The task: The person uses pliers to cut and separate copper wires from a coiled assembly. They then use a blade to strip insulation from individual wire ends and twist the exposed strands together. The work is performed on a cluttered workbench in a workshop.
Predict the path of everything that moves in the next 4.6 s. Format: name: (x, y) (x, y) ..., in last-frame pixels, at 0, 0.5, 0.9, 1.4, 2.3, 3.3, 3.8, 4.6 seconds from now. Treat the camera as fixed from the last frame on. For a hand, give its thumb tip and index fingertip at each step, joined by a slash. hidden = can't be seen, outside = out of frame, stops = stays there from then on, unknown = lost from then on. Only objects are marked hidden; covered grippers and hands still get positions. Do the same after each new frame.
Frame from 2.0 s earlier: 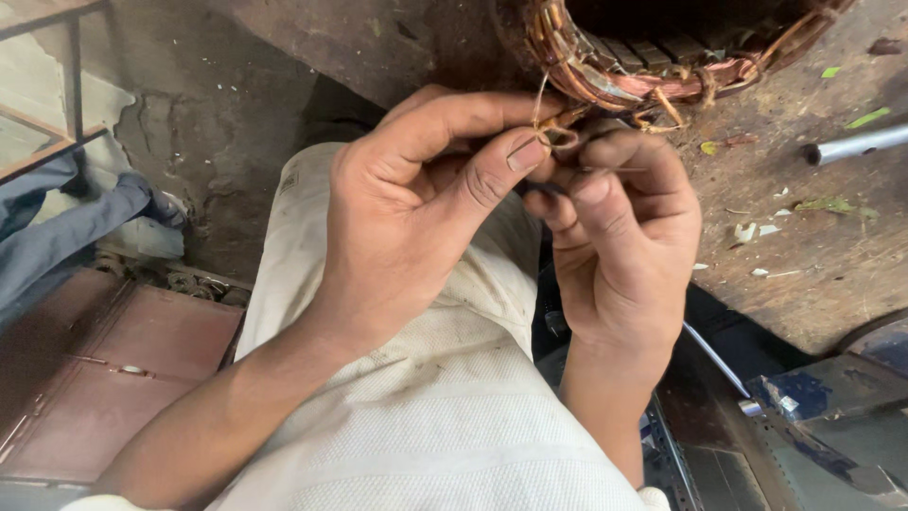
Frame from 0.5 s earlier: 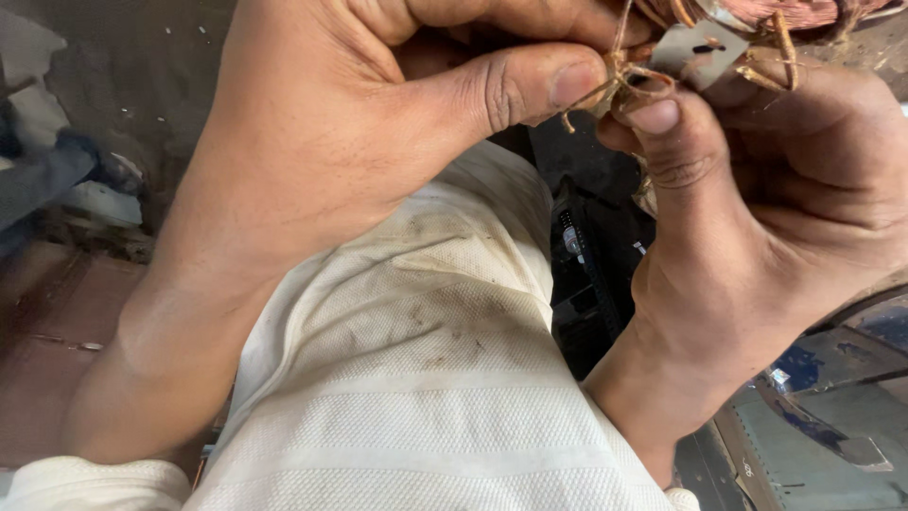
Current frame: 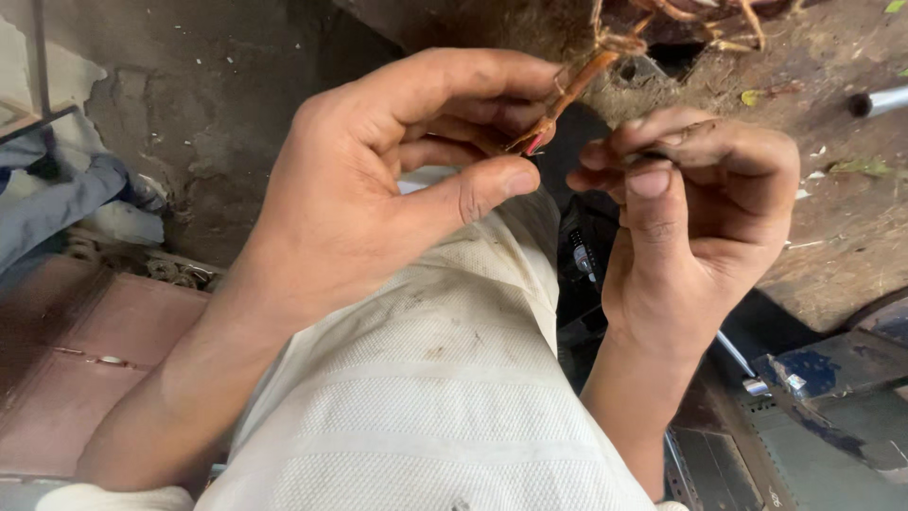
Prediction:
razor blade: (653, 153) (626, 97) (623, 43) (633, 29) (532, 77) (542, 78) (526, 15) (522, 74)
sleeved copper lead wire: (570, 91) (581, 72) (559, 49) (575, 51) (572, 11) outside outside outside
left hand: (529, 179)/(540, 73) (523, 139)/(536, 89) (528, 119)/(531, 62) (544, 101)/(546, 57) (512, 107)/(535, 35) (496, 101)/(526, 23) (500, 108)/(521, 40) (511, 106)/(538, 35)
right hand: (647, 162)/(672, 157) (628, 118)/(644, 111) (621, 82)/(630, 84) (625, 75)/(628, 76) (586, 45)/(603, 22) (571, 51)/(582, 25) (560, 35)/outside (569, 72)/(588, 40)

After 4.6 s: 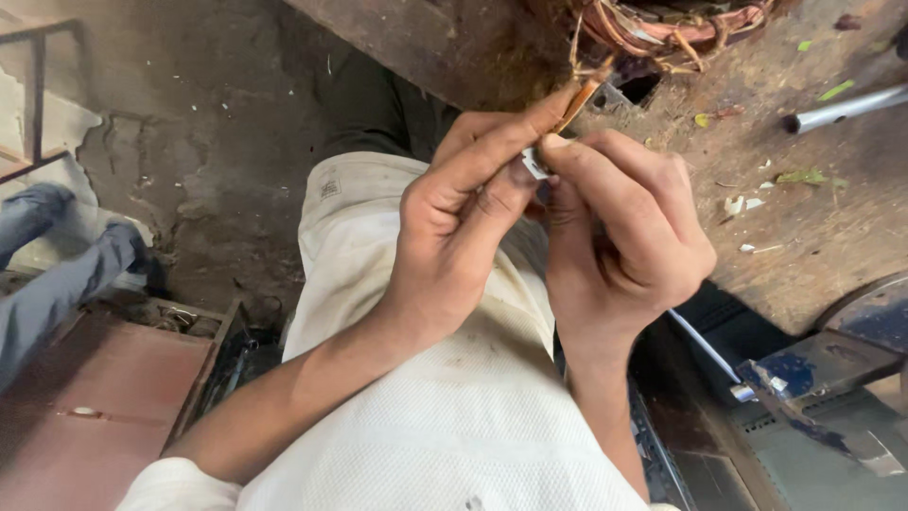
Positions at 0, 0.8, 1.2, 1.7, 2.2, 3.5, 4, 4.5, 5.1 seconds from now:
razor blade: (536, 163) (547, 184) (558, 182) (569, 142) (589, 102) (547, 137) (559, 134) (537, 155) (523, 160)
sleeved copper lead wire: (576, 106) (573, 121) (559, 122) (571, 107) (557, 114) (546, 114) (560, 107) (558, 106) (546, 104)
left hand: (530, 187)/(547, 136) (527, 199)/(543, 145) (521, 195)/(543, 145) (518, 198)/(538, 147) (538, 180)/(531, 102) (536, 170)/(539, 122) (537, 180)/(539, 117) (535, 183)/(535, 127) (531, 184)/(526, 127)
right hand: (570, 159)/(586, 143) (570, 158)/(585, 151) (573, 171)/(587, 157) (582, 159)/(595, 145) (603, 135)/(629, 126) (567, 133)/(593, 115) (572, 127)/(590, 117) (569, 133)/(584, 120) (566, 135)/(576, 116)

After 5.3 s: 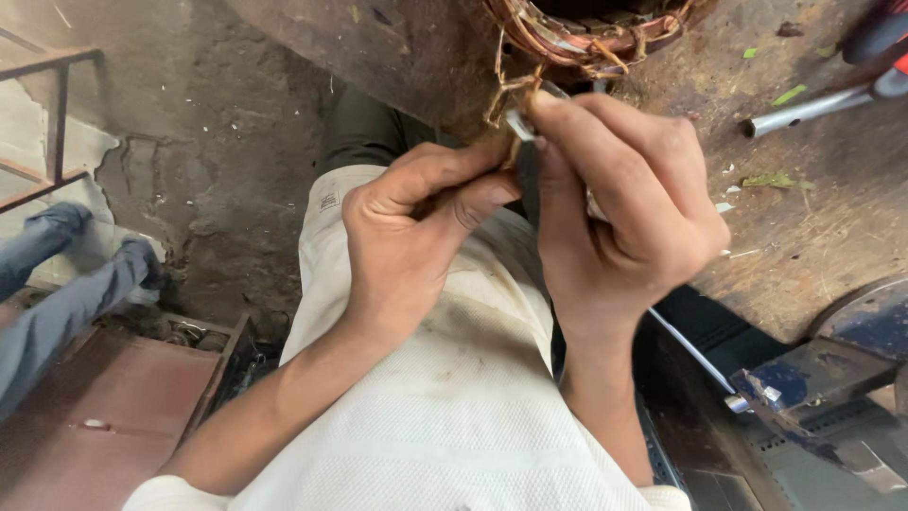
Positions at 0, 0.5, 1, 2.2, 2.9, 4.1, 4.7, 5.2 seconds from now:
razor blade: (521, 126) (510, 186) (514, 129) (534, 123) (512, 127) (593, 149) (596, 153) (586, 157)
sleeved copper lead wire: (522, 114) (529, 115) (524, 97) (516, 144) (522, 107) (554, 153) stops
left hand: (502, 194)/(497, 148) (503, 198)/(498, 153) (508, 192)/(503, 149) (504, 196)/(503, 126) (514, 190)/(514, 125) (535, 148)/(539, 126) (531, 154)/(532, 133) (532, 155)/(532, 133)
right hand: (542, 153)/(547, 137) (541, 155)/(549, 135) (546, 135)/(549, 114) (550, 136)/(563, 119) (547, 142)/(549, 119) (590, 157)/(599, 150) (578, 150)/(596, 141) (571, 160)/(589, 153)

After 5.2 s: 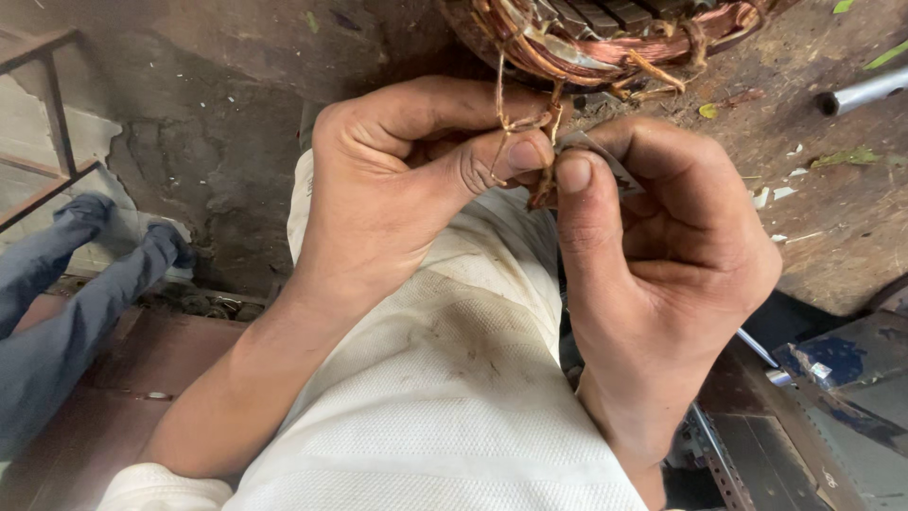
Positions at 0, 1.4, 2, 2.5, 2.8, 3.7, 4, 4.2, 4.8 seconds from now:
razor blade: (596, 156) (593, 160) (598, 164) (615, 160) (597, 161) (646, 172) (606, 118) stops
sleeved copper lead wire: (550, 146) (559, 120) (560, 118) (560, 115) (559, 113) (554, 134) (567, 121) (561, 108) (563, 115)
left hand: (521, 154)/(523, 118) (531, 135)/(529, 103) (530, 136)/(528, 108) (532, 130)/(530, 100) (534, 132)/(532, 104) (527, 131)/(528, 109) (526, 126)/(533, 102) (527, 134)/(534, 104) (516, 136)/(528, 103)
right hand: (574, 163)/(601, 149) (587, 162)/(606, 156) (586, 149)/(607, 155) (611, 165)/(631, 158) (589, 160)/(614, 142) (634, 139)/(652, 133) (604, 120)/(622, 121) (600, 111)/(619, 109) (599, 104)/(618, 102)

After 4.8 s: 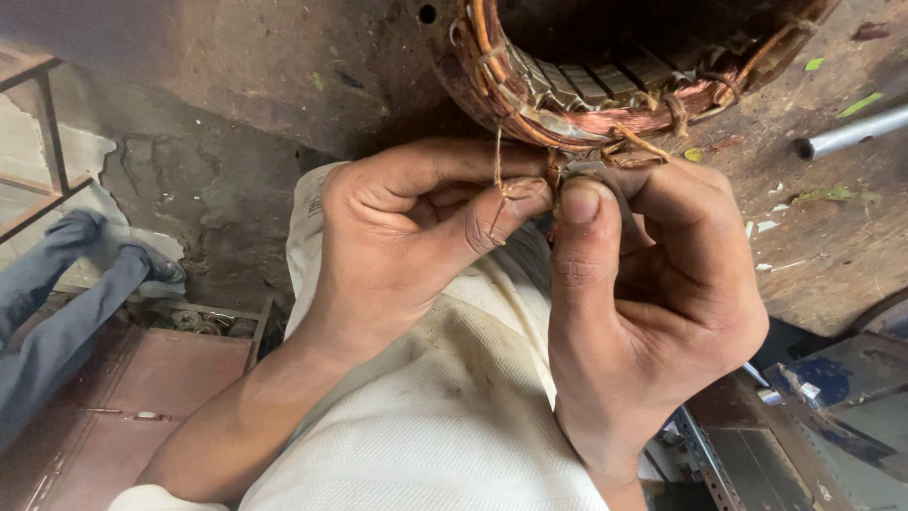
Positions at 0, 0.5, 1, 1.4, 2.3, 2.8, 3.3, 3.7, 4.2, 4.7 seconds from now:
razor blade: (596, 179) (593, 176) (597, 202) (579, 220) (854, 152) (844, 82) stops
sleeved copper lead wire: (553, 185) (549, 184) (548, 182) (545, 184) (525, 246) (545, 198) (552, 185) (536, 192) (543, 219) (528, 198)
left hand: (511, 203)/(522, 170) (508, 203)/(519, 169) (507, 195)/(519, 167) (508, 192)/(516, 165) (511, 233)/(523, 185) (525, 197)/(533, 180) (528, 209)/(528, 197) (546, 191)/(528, 190) (521, 178)/(534, 184) (508, 157)/(502, 188)
right hand: (585, 186)/(602, 182) (572, 194)/(596, 185) (566, 194)/(587, 192) (558, 207)/(581, 200) (839, 176)/(906, 156) (546, 236)/(559, 209) (564, 201)/(574, 185) (548, 202)/(555, 192) (557, 190)/(533, 197) (546, 205)/(542, 185)

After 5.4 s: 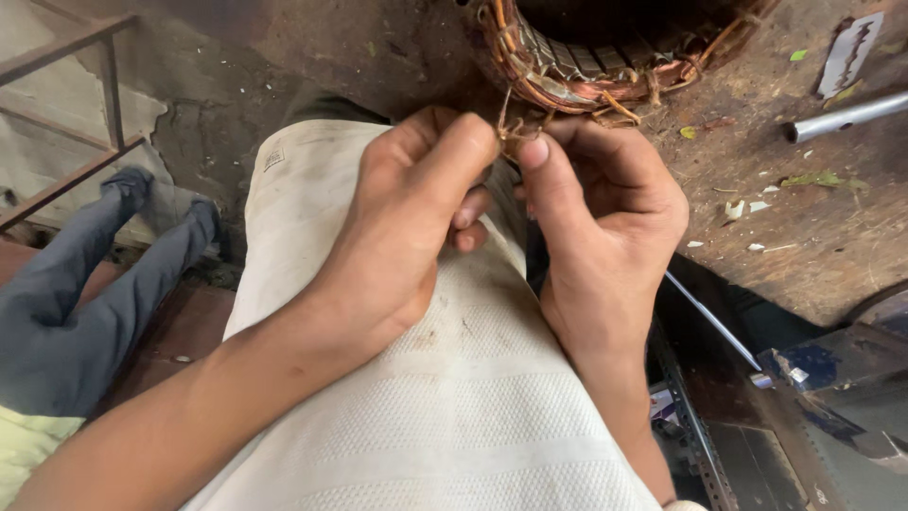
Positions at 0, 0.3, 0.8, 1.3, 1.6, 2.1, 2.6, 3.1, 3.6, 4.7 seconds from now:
sleeved copper lead wire: (522, 145) (523, 156) (530, 156) (526, 157) (522, 152) (521, 136) (508, 150) (510, 159) (523, 160) (534, 161)
left hand: (495, 129)/(488, 159) (472, 123)/(496, 148) (498, 152)/(514, 134) (488, 156)/(506, 135) (514, 178)/(513, 147) (507, 184)/(503, 166) (476, 249)/(464, 237) (432, 162)/(415, 137) (486, 192)/(482, 162) (483, 195)/(489, 173)
right hand: (536, 147)/(546, 139) (550, 146)/(543, 139) (539, 157)/(548, 138) (543, 150)/(549, 141) (536, 191)/(544, 164) (533, 159)/(550, 127) (524, 141)/(523, 147) (534, 168)/(541, 142) (537, 178)/(554, 167) (548, 180)/(565, 170)

